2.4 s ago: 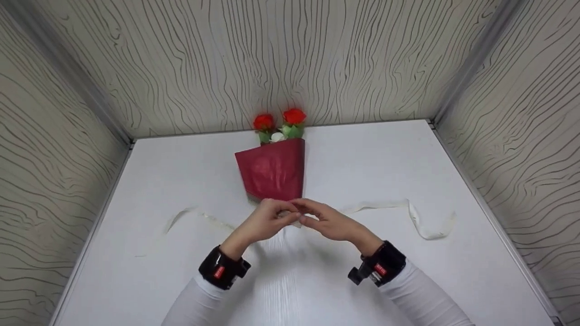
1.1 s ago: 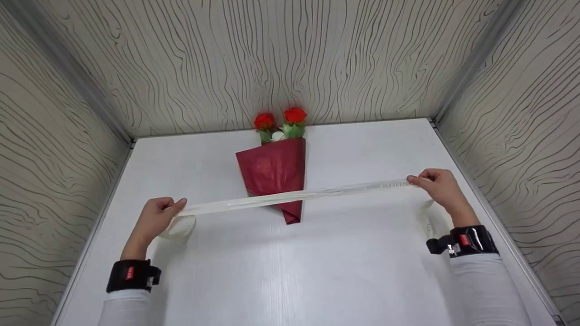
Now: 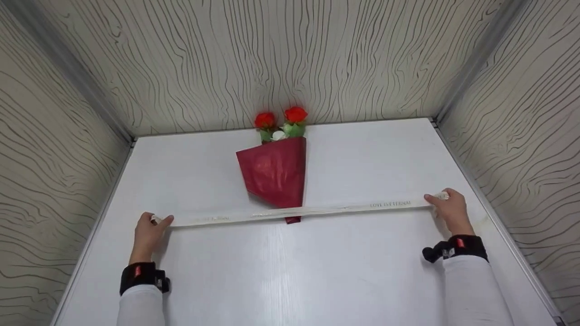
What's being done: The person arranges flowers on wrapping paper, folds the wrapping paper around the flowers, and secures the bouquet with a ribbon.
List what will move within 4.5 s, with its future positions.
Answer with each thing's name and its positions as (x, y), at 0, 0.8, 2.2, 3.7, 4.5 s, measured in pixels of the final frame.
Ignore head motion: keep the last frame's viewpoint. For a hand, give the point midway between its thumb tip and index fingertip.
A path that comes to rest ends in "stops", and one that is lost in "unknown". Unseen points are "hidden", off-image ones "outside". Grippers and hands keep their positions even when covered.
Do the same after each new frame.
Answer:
cream printed ribbon: (297, 212) (299, 225) (305, 226) stops
left hand: (172, 223) (176, 235) (301, 210) (290, 217) (288, 207)
right hand: (437, 203) (435, 211) (327, 202) (302, 201) (301, 202)

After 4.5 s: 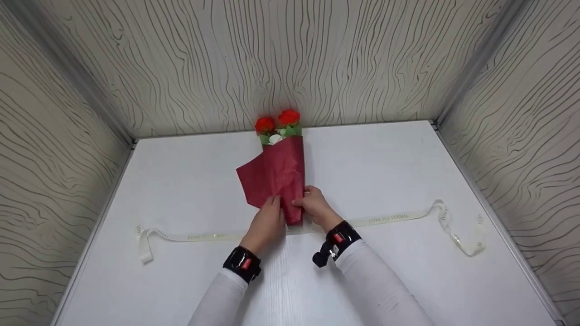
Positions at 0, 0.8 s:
left hand: (289, 209) (283, 191)

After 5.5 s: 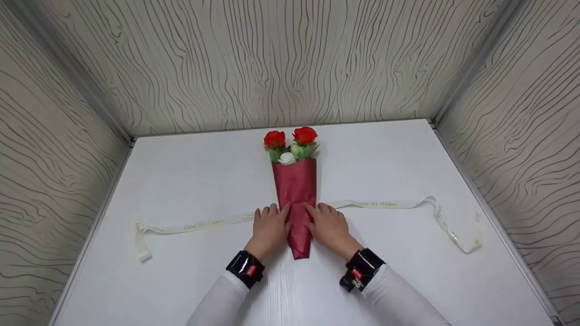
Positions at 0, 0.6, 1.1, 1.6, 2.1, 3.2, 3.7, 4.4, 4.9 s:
cream printed ribbon: (333, 206) (324, 207) (324, 207) (323, 207) (323, 209) (323, 208) (323, 208) (322, 205) (321, 201)
left hand: (298, 220) (234, 216) (194, 236) (192, 233) (191, 214) (220, 213) (217, 212) (215, 180) (237, 159)
right hand: (313, 220) (379, 209) (423, 222) (419, 215) (415, 202) (408, 189) (409, 190) (417, 175) (400, 152)

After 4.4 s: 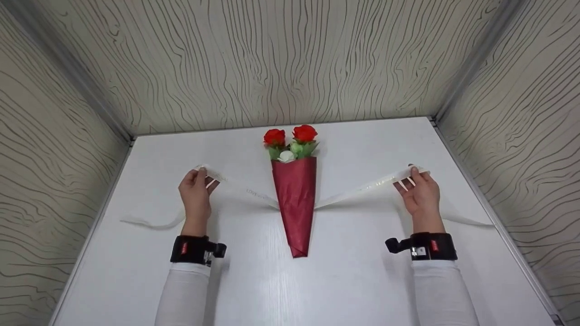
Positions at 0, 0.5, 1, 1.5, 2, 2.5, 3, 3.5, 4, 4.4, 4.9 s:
cream printed ribbon: (322, 204) (321, 200) (319, 196) (317, 185) (315, 179) (310, 178) (307, 178) (310, 174) (308, 173) (306, 172) (304, 174)
left hand: (214, 178) (236, 158) (270, 148) (303, 156) (317, 163) (311, 164) (308, 166) (299, 168) (296, 169) (300, 184) (306, 186)
right hand: (417, 174) (399, 151) (363, 136) (325, 140) (311, 145) (308, 152) (311, 165) (318, 160) stops

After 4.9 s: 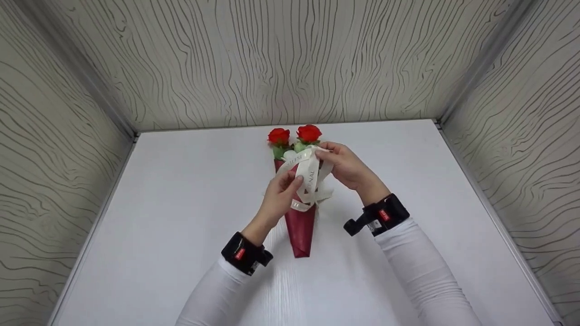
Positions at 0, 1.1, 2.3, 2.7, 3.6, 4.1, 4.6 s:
rose bouquet in red wrapping paper: (298, 192) (298, 192) (298, 192) (298, 186) (309, 184) stops
cream printed ribbon: (308, 174) (301, 162) (299, 200) stops
left hand: (310, 186) (245, 168) (196, 206) (189, 215) (178, 221) (177, 221) (196, 206)
right hand: (322, 161) (365, 161) (406, 200) (411, 203) (435, 194) (432, 198) (407, 196)

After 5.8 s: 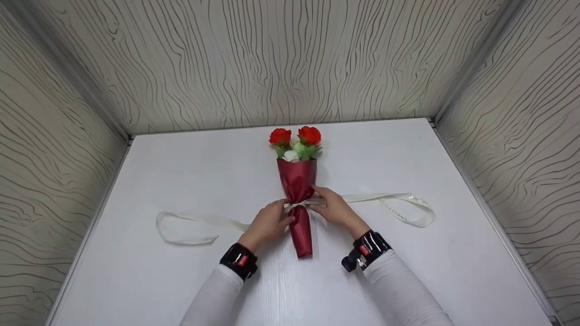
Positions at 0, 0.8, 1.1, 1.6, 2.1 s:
left hand: (299, 217) (279, 235) (284, 222) (302, 204) (299, 202)
right hand: (319, 204) (335, 208) (335, 209) (335, 209) (353, 199)

